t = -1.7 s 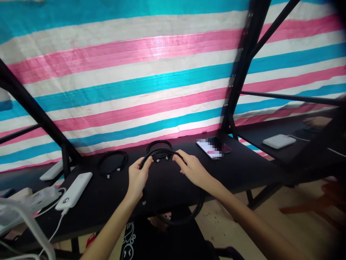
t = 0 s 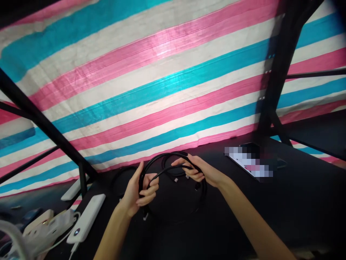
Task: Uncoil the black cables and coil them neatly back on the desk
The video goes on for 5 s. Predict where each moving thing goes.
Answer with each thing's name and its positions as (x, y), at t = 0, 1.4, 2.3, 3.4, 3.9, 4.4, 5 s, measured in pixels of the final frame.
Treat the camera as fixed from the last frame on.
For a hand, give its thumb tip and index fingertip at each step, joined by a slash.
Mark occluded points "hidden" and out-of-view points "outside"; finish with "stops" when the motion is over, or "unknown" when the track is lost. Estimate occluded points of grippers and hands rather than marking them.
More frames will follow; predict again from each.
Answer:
black cable: (173, 185) outside hidden hidden hidden hidden outside
left hand: (147, 162)/(153, 185) outside unknown
right hand: (184, 156)/(172, 165) outside unknown

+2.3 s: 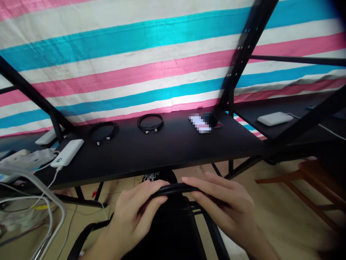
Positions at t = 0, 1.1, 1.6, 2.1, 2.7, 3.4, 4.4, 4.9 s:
black cable: (174, 196) (188, 215) (185, 207) (185, 193) (173, 173) (123, 173) (116, 191) (121, 186)
left hand: (159, 193)/(169, 183) (144, 190)/(124, 218) (153, 192)/(139, 204) (158, 193)/(152, 201) (155, 175)/(154, 174) (103, 160)/(97, 174) (97, 175)/(101, 193) (115, 189)/(110, 195)
right hand: (193, 190)/(180, 177) (209, 195)/(203, 178) (223, 194)/(216, 203) (222, 185)/(219, 190) (189, 181)/(193, 204) (150, 160)/(148, 161) (133, 182)/(134, 169) (128, 185)/(135, 178)

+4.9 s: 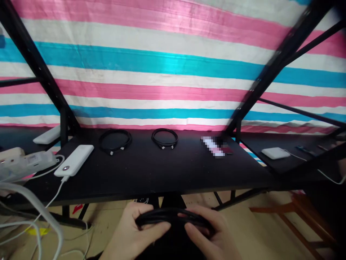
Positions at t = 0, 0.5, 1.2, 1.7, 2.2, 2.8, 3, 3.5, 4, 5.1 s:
black cable: (173, 220) (177, 215) (175, 196) (172, 191) (168, 212) (171, 219) (167, 217) (183, 205) (183, 194) (175, 202)
left hand: (167, 224)/(158, 230) (153, 205)/(144, 202) (152, 185)/(138, 207) (145, 185)/(130, 205) (153, 198)/(154, 188) (150, 205)/(159, 202) (156, 205)/(161, 195) (166, 204)/(167, 206) (144, 174)/(143, 187) (140, 193)/(142, 196)
right hand: (185, 220)/(186, 211) (202, 212)/(203, 207) (211, 192)/(216, 215) (201, 188)/(207, 206) (190, 203)/(186, 200) (192, 205)/(180, 197) (179, 212)/(168, 196) (198, 193)/(191, 183) (212, 188)/(203, 196) (208, 192)/(198, 185)

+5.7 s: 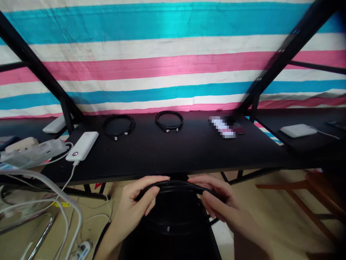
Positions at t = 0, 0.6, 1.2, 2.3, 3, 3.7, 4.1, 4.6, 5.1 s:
black cable: (176, 201) (176, 204) (184, 193) (180, 186) (167, 172) (177, 168) (172, 187) (172, 185) (175, 184)
left hand: (157, 185)/(166, 179) (158, 184)/(173, 185) (158, 181)/(161, 172) (164, 177)/(162, 188) (131, 161)/(126, 186) (150, 160)/(151, 168) (167, 171)/(163, 176) (175, 173)/(158, 186) (156, 160)/(155, 181)
right hand: (200, 191)/(188, 181) (202, 191)/(189, 184) (216, 174)/(205, 172) (193, 174)/(188, 163) (204, 171)/(193, 171) (196, 165)/(202, 182) (185, 169)/(181, 169) (179, 175)/(177, 164) (188, 169)/(185, 174)

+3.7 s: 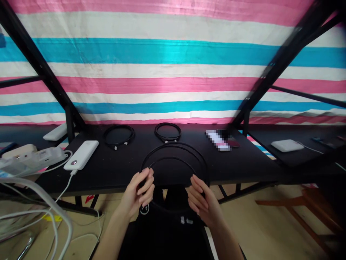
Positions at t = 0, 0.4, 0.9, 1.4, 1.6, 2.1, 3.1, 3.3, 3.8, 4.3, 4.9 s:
black cable: (175, 179) (170, 197) (171, 195) (173, 194) (171, 186) (173, 163) (167, 128) (169, 131) stops
left hand: (151, 170)/(151, 178) (166, 181)/(162, 187) (174, 183)/(157, 197) (157, 170)/(155, 191) (142, 165)/(133, 188) (157, 141)/(153, 148) unknown
right hand: (193, 176)/(199, 194) (183, 180)/(179, 180) (177, 186)/(175, 175) (186, 179)/(183, 185) (188, 180)/(198, 199) (187, 140)/(194, 152) (178, 128)/(179, 125) (182, 128)/(182, 127) (181, 141)/(181, 135) (183, 135)/(183, 133) (181, 132)/(180, 129)

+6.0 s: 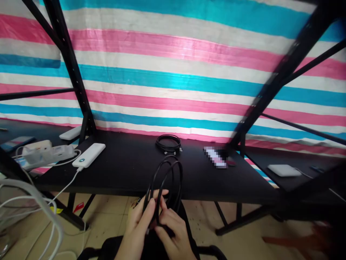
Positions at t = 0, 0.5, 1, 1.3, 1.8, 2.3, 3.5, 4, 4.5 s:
black cable: (165, 186) (150, 187) (142, 183) (134, 184) (138, 178) (137, 157) (138, 169) (136, 156) (151, 170)
left hand: (153, 200)/(160, 193) (110, 178)/(120, 181) (128, 194)/(141, 187) (134, 199)/(147, 199) (124, 193)/(137, 198) (82, 141)/(87, 158) (83, 153)/(82, 165) (35, 139)/(35, 148) outside/(10, 145)
right hand: (156, 224)/(154, 231) (204, 197)/(196, 202) (145, 193)/(139, 186) (130, 199)/(129, 188) (139, 185)/(142, 190) (174, 180)/(171, 180) (188, 182)/(185, 182) (221, 170)/(221, 172) (281, 169)/(284, 175)

